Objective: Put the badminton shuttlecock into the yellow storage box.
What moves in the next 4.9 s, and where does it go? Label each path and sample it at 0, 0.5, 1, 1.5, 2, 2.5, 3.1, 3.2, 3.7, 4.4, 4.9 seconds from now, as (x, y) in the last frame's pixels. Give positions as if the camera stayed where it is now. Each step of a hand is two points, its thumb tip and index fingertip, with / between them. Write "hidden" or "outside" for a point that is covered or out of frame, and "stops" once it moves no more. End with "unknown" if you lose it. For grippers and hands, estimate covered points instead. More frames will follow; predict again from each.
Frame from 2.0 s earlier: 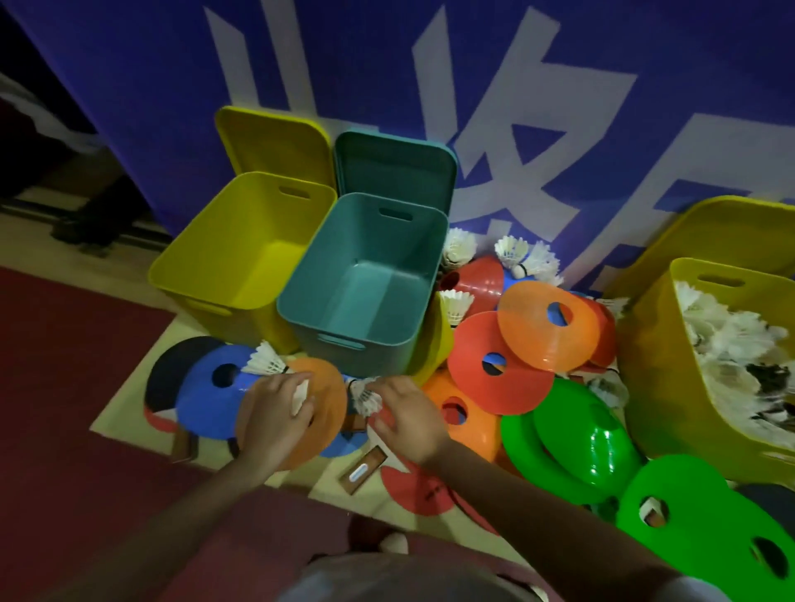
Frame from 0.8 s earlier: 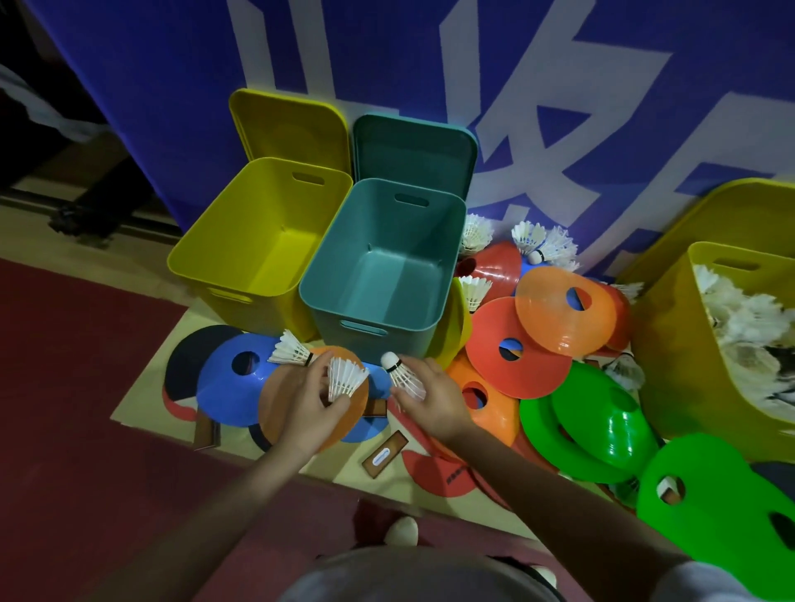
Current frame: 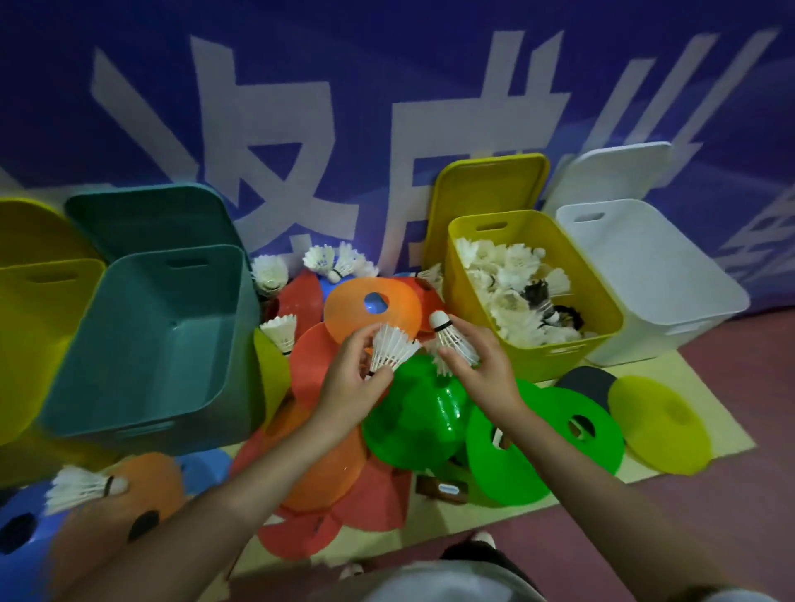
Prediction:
white feather shuttlecock: (391, 349) (498, 288) (503, 269) (506, 263) hidden hidden hidden hidden hidden hidden hidden
white feather shuttlecock: (452, 338) (576, 297) (556, 316) (559, 311) hidden hidden hidden hidden hidden hidden hidden
white feather shuttlecock: (82, 488) (82, 488) (82, 488) (82, 488) (82, 488) (82, 488) (90, 479) (101, 476) (116, 467) (108, 474) (150, 449)
white feather shuttlecock: (281, 333) (281, 333) (281, 333) (281, 333) (281, 333) (281, 333) (281, 333) (281, 333) (281, 333) (279, 324) (296, 308)
left hand: (389, 370)/(386, 326) (497, 301)/(490, 263) (503, 279)/(496, 245) (499, 268)/(501, 242) (503, 271)/(498, 241) (330, 390)/(342, 369) (87, 478)/(39, 482) (94, 465)/(47, 476) (124, 461)/(92, 468) (108, 469)/(73, 461) (152, 454)/(112, 424)
right hand: (440, 348)/(447, 319) (568, 301)/(572, 285) (562, 328)/(547, 314) (557, 313)/(548, 299) (576, 276)/(568, 268) (386, 367)/(373, 359) (249, 444)/(243, 441) (274, 421)/(265, 424) (291, 343)/(300, 331) (275, 334)/(289, 315) (295, 319)/(305, 295)

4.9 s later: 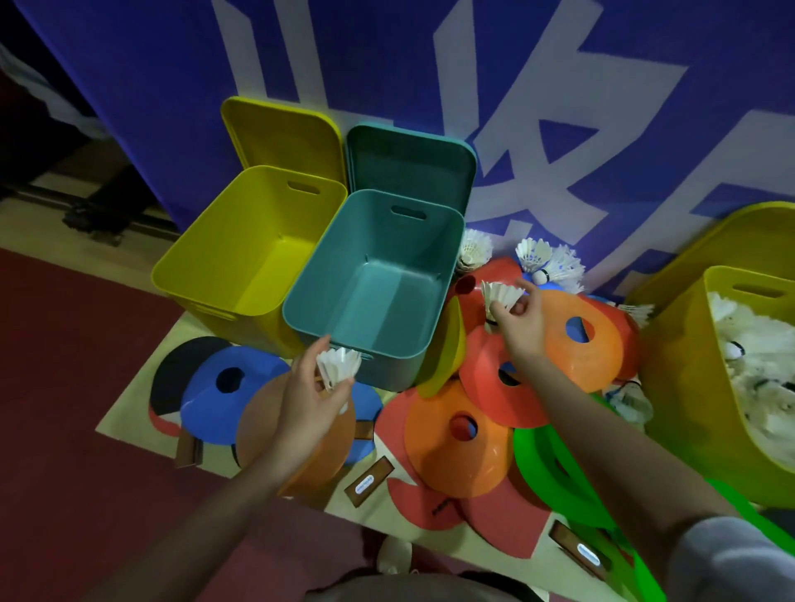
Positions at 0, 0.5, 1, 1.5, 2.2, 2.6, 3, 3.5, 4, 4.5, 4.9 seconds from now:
white feather shuttlecock: (338, 369) (447, 396) (694, 406) outside outside hidden hidden hidden hidden hidden hidden
white feather shuttlecock: (501, 299) (627, 340) outside outside outside hidden hidden hidden hidden hidden hidden
white feather shuttlecock: (559, 264) (559, 264) (559, 264) (559, 264) (559, 264) (559, 264) (559, 264) (567, 273) (551, 246) (644, 253) (704, 289)
white feather shuttlecock: (571, 282) (571, 282) (571, 282) (571, 282) (571, 282) (571, 282) (571, 282) (574, 278) (577, 273) (681, 258) outside
left hand: (348, 379)/(328, 339) (442, 397)/(423, 358) (656, 410)/(622, 358) outside/(761, 343) (778, 380)/(752, 335) (688, 335)/(683, 305) (572, 292)/(567, 263) (571, 280)/(567, 248) (562, 254)/(545, 227) (655, 258)/(640, 234) (716, 297)/(685, 261)
right hand: (495, 309)/(512, 288) (618, 349)/(652, 322) outside outside outside outside (663, 307)/(657, 288) (590, 289)/(590, 279) (586, 278)/(585, 283) (683, 266)/(714, 244) outside

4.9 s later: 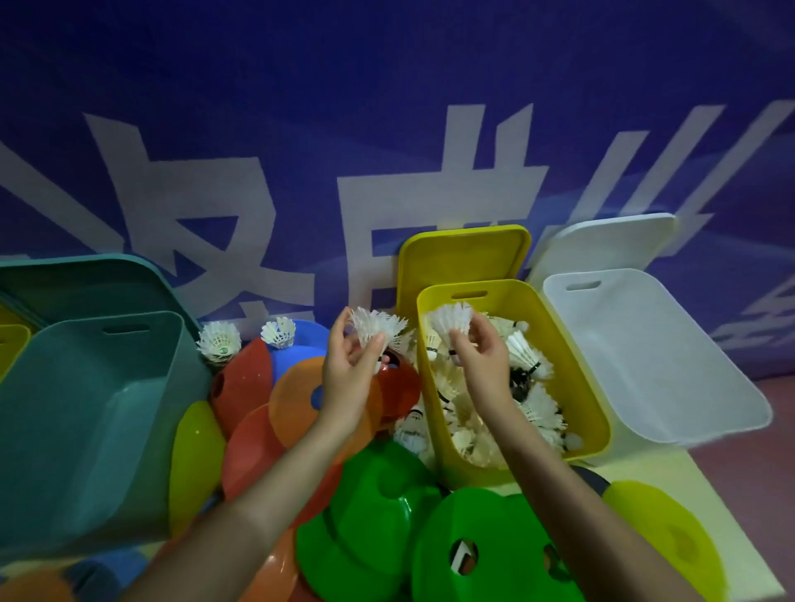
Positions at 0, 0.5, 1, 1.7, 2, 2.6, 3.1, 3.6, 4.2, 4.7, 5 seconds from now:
white feather shuttlecock: (376, 331) (445, 340) (454, 332) hidden hidden hidden hidden hidden hidden hidden hidden
white feather shuttlecock: (451, 325) (510, 302) (487, 318) (496, 310) stops
white feather shuttlecock: (412, 431) (412, 431) hidden hidden hidden hidden (408, 426) (415, 422) (372, 432) (389, 427) (435, 341)
orange disc cone: (320, 407) (320, 407) (320, 407) (320, 407) (320, 407) (320, 407) (324, 412) (312, 418) (319, 421) (316, 429) (313, 430)
left hand: (380, 339)/(354, 311) (455, 350)/(435, 319) (464, 340)/(446, 304) (501, 416)/(467, 371) (501, 403)/(481, 372) (448, 417)/(443, 387) (352, 404)/(348, 373) (335, 408)/(337, 390) (340, 391)/(342, 381) (333, 388)/(337, 378) (371, 355)/(370, 338)
right hand: (450, 329)/(454, 317) (513, 308)/(513, 294) (501, 311)/(488, 301) (526, 370)/(522, 342) (520, 394)/(514, 372) (507, 395)/(502, 375) (396, 429)/(413, 408) (392, 427)/(419, 417) (381, 419)/(369, 417) (376, 433)/(384, 412) (423, 342)/(432, 326)

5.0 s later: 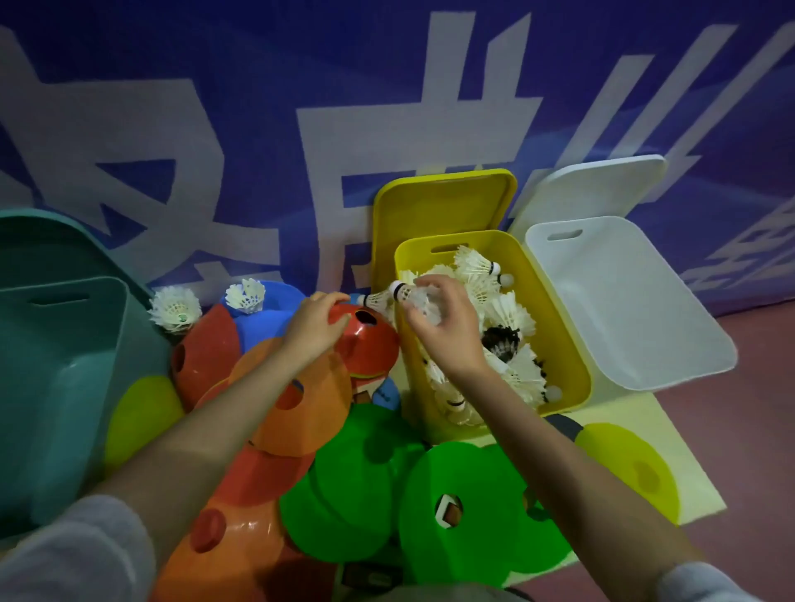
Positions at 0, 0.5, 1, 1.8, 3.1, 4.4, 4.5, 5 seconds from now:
white feather shuttlecock: (416, 299) (493, 286) (489, 276) (496, 278) (487, 282) hidden hidden hidden
white feather shuttlecock: (378, 302) (386, 311) (389, 306) (375, 278) (457, 300) hidden hidden hidden
left hand: (348, 315)/(345, 297) (394, 324)/(394, 296) (382, 311)/(386, 301) (364, 282)/(366, 275) (471, 318)/(451, 275) (185, 313)/(154, 301) (182, 314)/(155, 301) (151, 305)/(149, 286)
right hand: (404, 302)/(414, 283) (485, 284)/(501, 268) (484, 274)/(494, 259) (488, 277)/(497, 260) (497, 286)/(490, 263) (246, 315)/(251, 275) (244, 316)/(246, 276) (243, 294)/(249, 269)

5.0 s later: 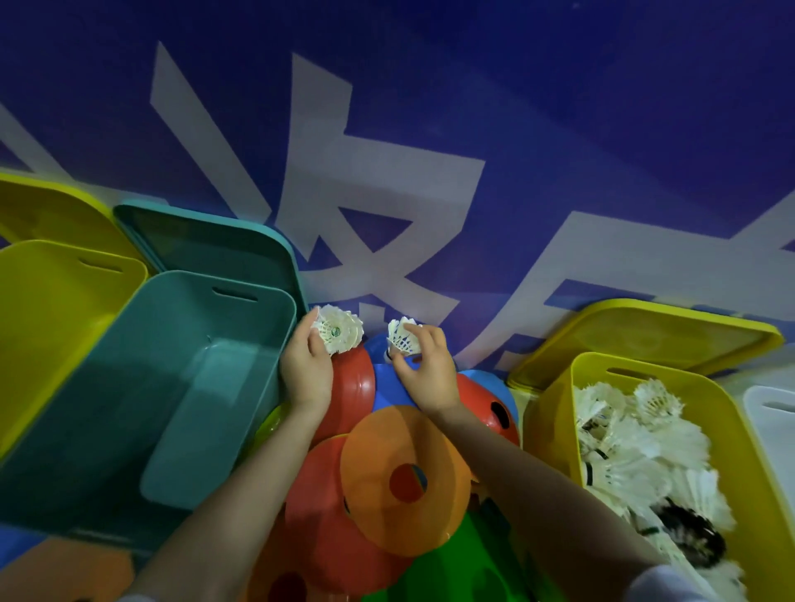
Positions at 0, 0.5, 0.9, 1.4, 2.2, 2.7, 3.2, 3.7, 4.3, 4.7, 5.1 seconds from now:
white feather shuttlecock: (337, 330) (408, 410) (434, 420) (690, 499) (656, 482) hidden hidden hidden hidden hidden hidden
white feather shuttlecock: (402, 338) (485, 393) (570, 447) (790, 520) (739, 517) hidden hidden hidden hidden hidden hidden
white feather shuttlecock: hidden hidden (409, 417) (405, 388) (405, 388) (405, 388) (411, 381) (389, 376) (457, 390) (660, 448) (703, 513)
white feather shuttlecock: hidden hidden hidden (387, 413) (387, 413) (387, 413) (381, 400) (375, 389) (527, 414) outside outside
left hand: (310, 333)/(312, 312) (386, 397)/(401, 367) (414, 403)/(434, 382) (681, 470)/(699, 462) (671, 467)/(672, 456) (713, 458)/(714, 443) (407, 382)/(416, 366) (391, 400)/(375, 361) (458, 400)/(462, 382) (676, 460)/(684, 439) (722, 527)/(735, 501)
right hand: (393, 350)/(406, 324) (475, 403)/(501, 360) (572, 460)/(592, 413) outside (739, 547)/(755, 497) (754, 539)/(754, 494) (587, 439)/(578, 425) (419, 396)/(403, 352) (511, 426)/(530, 377) outside (788, 496)/(784, 468)

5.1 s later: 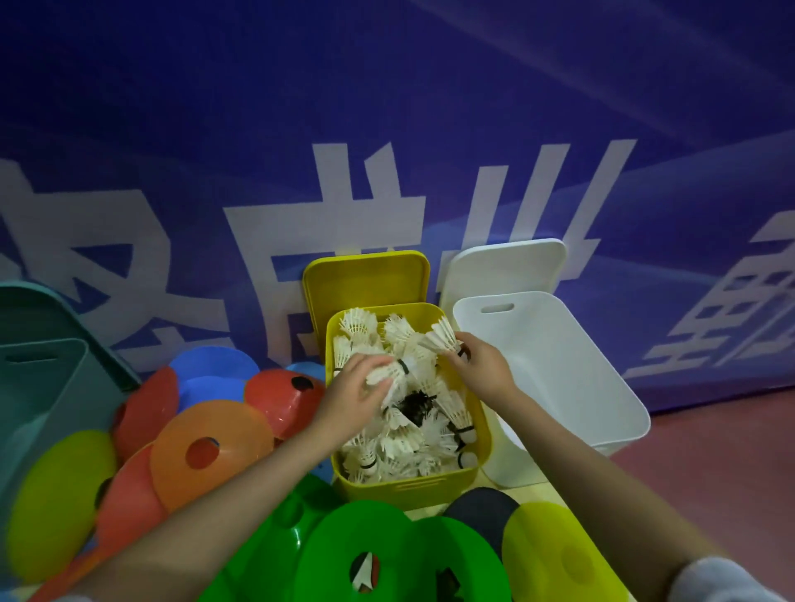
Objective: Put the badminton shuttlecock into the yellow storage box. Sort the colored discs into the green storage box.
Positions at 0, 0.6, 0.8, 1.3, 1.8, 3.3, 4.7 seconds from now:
white feather shuttlecock: (389, 376) (369, 369) hidden hidden hidden hidden hidden
white feather shuttlecock: (445, 339) (385, 349) (397, 348) (394, 355) hidden hidden hidden
green disc cone: (365, 567) (365, 567) (365, 567) (365, 567) (365, 567) (350, 579) (254, 558)
green disc cone: (457, 575) (457, 575) (457, 575) (457, 575) (457, 575) (449, 584) (385, 564)
left hand: (388, 376)/(394, 358) (360, 360)/(373, 350) (356, 334)/(361, 321) (361, 341)/(362, 353) (359, 336)/(366, 335) (312, 523)/(336, 488) (186, 522)/(201, 481)
right hand: (444, 348)/(450, 336) (386, 355)/(399, 353) (403, 356)/(418, 356) (401, 363)/(406, 348) (399, 346)/(402, 326) (443, 589)/(452, 547) (403, 572)/(412, 524)

